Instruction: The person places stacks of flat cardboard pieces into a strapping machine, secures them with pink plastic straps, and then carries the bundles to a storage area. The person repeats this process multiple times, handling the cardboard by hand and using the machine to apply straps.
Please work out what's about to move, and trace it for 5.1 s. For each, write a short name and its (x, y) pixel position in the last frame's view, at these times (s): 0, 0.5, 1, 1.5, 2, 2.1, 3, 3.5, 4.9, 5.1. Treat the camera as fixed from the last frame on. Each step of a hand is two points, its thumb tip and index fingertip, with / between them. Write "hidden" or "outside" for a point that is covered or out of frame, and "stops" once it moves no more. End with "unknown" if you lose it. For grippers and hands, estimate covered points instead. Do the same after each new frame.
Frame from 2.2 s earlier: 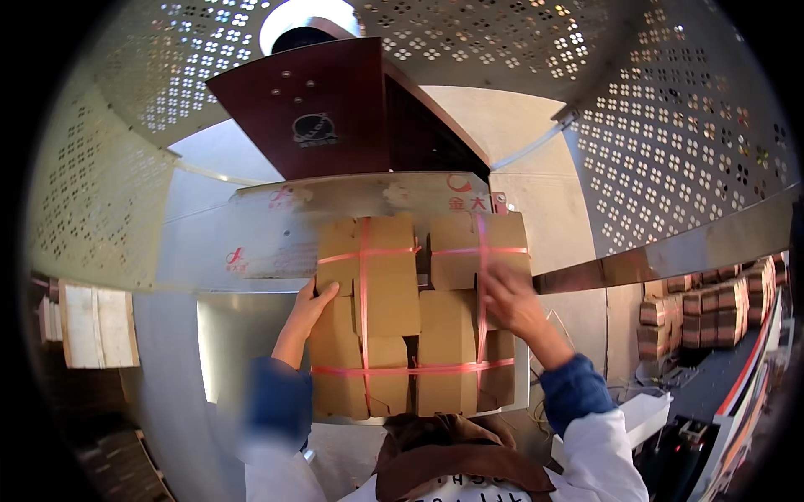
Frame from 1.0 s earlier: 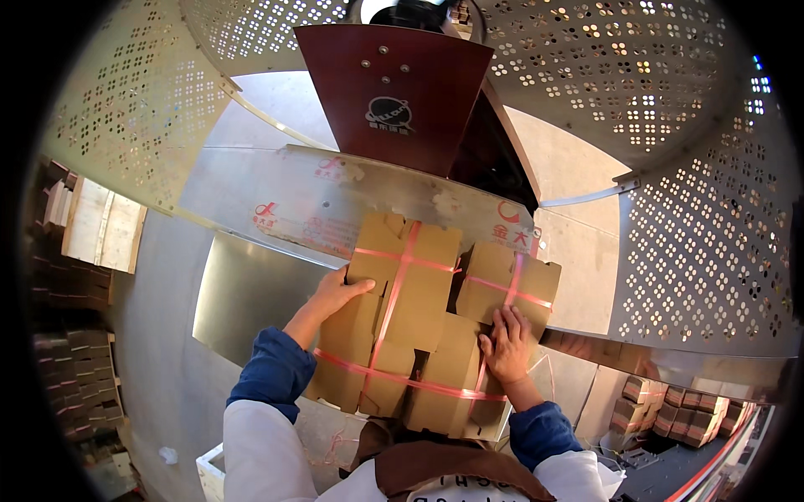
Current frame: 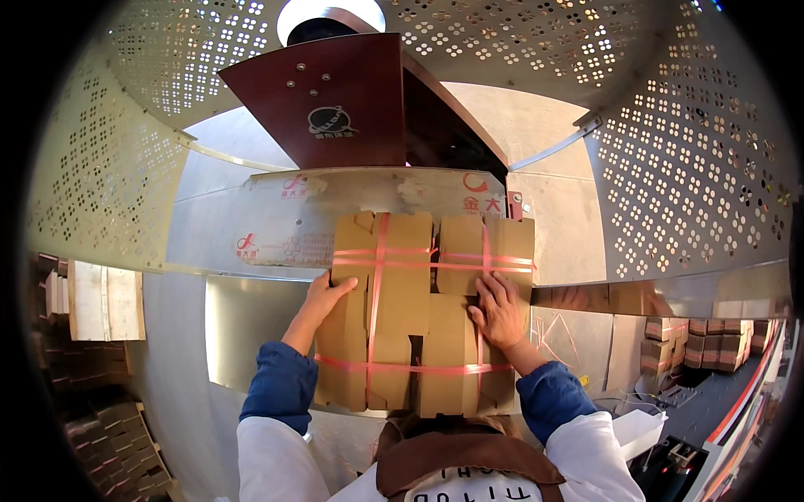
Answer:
large cross-strapped cardboard bundle: (425, 314) (421, 309) (413, 307) (385, 326) (441, 385) (482, 406) (659, 501) (712, 361) (753, 191) (762, 190)
left hand: (354, 282)/(347, 271) (355, 271)/(329, 242) (301, 277)/(301, 273) (277, 340)/(292, 343) (345, 366)/(359, 368) (401, 374)/(414, 375) (697, 426)/(690, 434) (723, 292)/(715, 301) (751, 172)/(747, 175) (752, 170)/(748, 172)
right hand: (474, 310)/(480, 282) (500, 310)/(508, 283) (532, 318)/(523, 318) (480, 357)/(466, 348) unknown

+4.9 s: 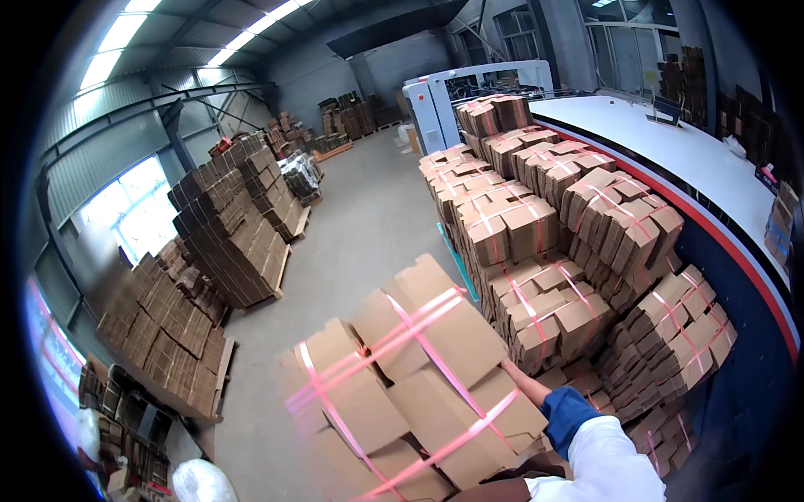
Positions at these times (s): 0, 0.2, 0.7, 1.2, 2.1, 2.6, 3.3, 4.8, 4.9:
large cross-strapped cardboard bundle: (412, 389) (373, 284) (420, 176) (497, 162) (550, 149) (546, 146) (545, 179) hidden hidden
left hand: (355, 420)/(365, 407) (331, 360)/(342, 357) (351, 197)/(364, 192) (438, 147)/(449, 143) (503, 135)/(511, 139) (500, 130)/(507, 133) (437, 173)/(436, 173) (440, 396)/(434, 393) (445, 403)/(438, 400)

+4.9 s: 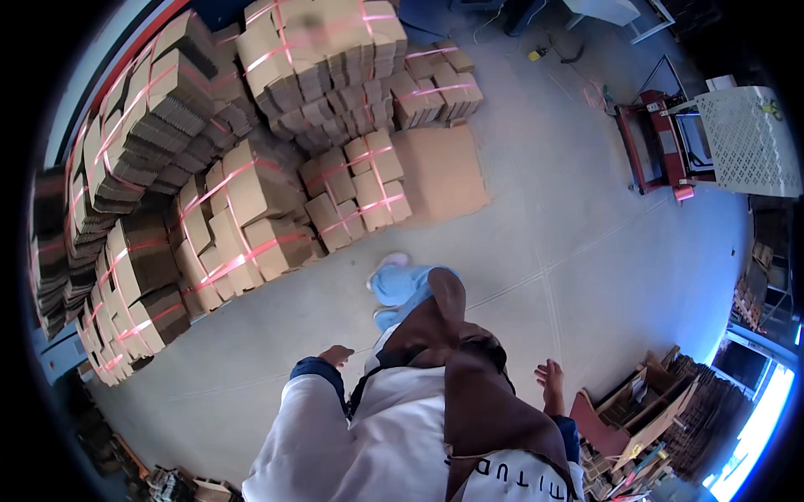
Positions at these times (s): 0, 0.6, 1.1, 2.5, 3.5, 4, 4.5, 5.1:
stack of flat cardboard pieces: hidden outside outside outside outside outside outside (695, 59)
left hand: (345, 349)/(342, 355) (554, 125)/(546, 123) (536, 117)/(534, 118) outside outside outside (668, 6)/(658, 3) (698, 70)/(691, 71)
right hand: (544, 361)/(541, 361) (553, 322)/(551, 324) (649, 166)/(643, 169) (695, 95)/(693, 99) outside outside outside (679, 54)/(673, 57)

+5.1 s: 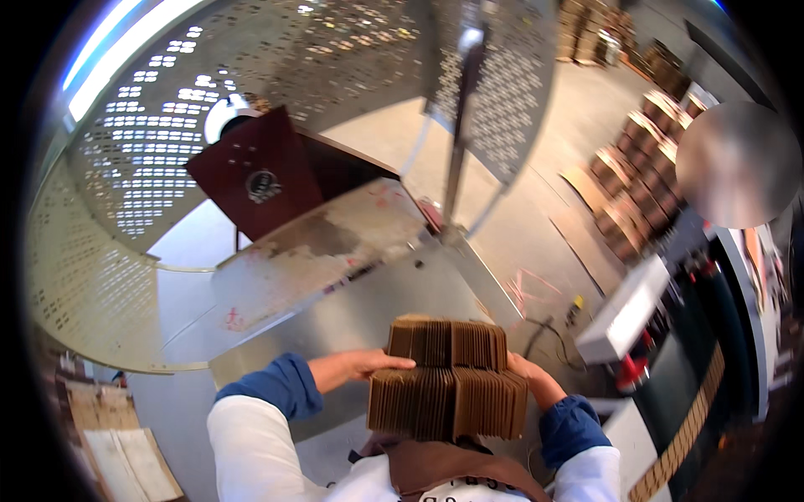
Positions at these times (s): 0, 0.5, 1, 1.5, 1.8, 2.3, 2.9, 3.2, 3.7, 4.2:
stack of flat cardboard pieces: (447, 376) (426, 313) (437, 307) (440, 268) (434, 271) (440, 267) (417, 262) (426, 270) stops
left hand: (410, 364)/(411, 368) (395, 311)/(397, 329) (399, 313)/(407, 327) (404, 288)/(416, 300) (404, 284)/(417, 295) (408, 288)/(417, 300) (406, 301)/(395, 295) (417, 311)/(381, 284) (419, 313)/(384, 298) (418, 311)/(386, 293)
right hand: (492, 354)/(487, 353) (461, 301)/(458, 298) (464, 271)/(468, 293) (476, 213)/(473, 225) (432, 247)/(412, 223) (483, 209)/(482, 217) (461, 244)/(455, 248) (468, 262)/(465, 267) (462, 302)/(471, 286) (463, 299)/(472, 282)

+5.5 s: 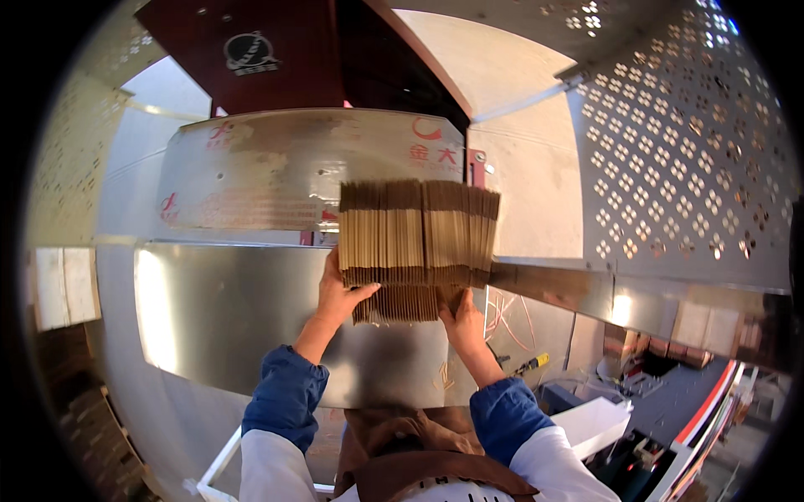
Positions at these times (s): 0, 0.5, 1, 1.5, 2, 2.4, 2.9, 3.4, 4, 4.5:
stack of flat cardboard pieces: (415, 248) (422, 239) (419, 241) (425, 241) (422, 240) (420, 241) (387, 327) (363, 395) (359, 400) (228, 388)
left hand: (375, 287)/(347, 246) (381, 281)/(355, 239) (382, 282)/(359, 237) (379, 281)/(356, 238) (384, 280)/(358, 235) (384, 280)/(359, 236) (361, 357)/(323, 314) (345, 416)/(293, 355) (329, 388)/(315, 347) (260, 410)/(222, 363)
right hand: (442, 306)/(463, 289) (443, 308)/(468, 289) (443, 308)/(468, 289) (440, 308)/(465, 290) (440, 305)/(467, 283) (439, 309)/(467, 286) (424, 371)/(450, 336) (413, 404)/(423, 324) (385, 352)/(388, 316) (307, 363)/(313, 319)

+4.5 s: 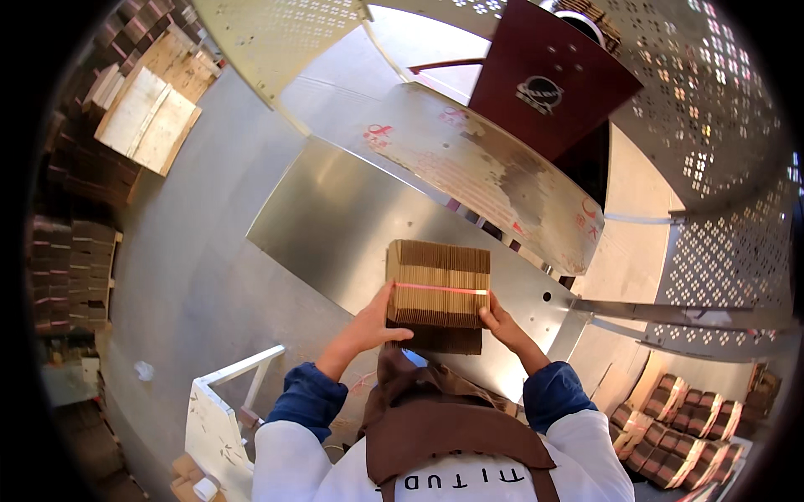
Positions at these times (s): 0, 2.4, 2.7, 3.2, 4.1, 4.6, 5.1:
stack of flat cardboard pieces: (437, 295) (320, 223) stops
stack of flat cardboard pieces: hidden outside outside (471, 401) (501, 353) (550, 305) (544, 297)
left hand: (412, 334)/(392, 278) outside outside (429, 400)/(427, 390) (485, 336)/(477, 332) (520, 318)/(521, 269) (515, 314)/(508, 276)
right hand: (477, 314)/(484, 287) (269, 501)/(270, 494) (288, 494)/(284, 480) (522, 378)/(519, 355) (548, 346)/(535, 352) (570, 340)/(568, 331) (539, 343)/(554, 339)

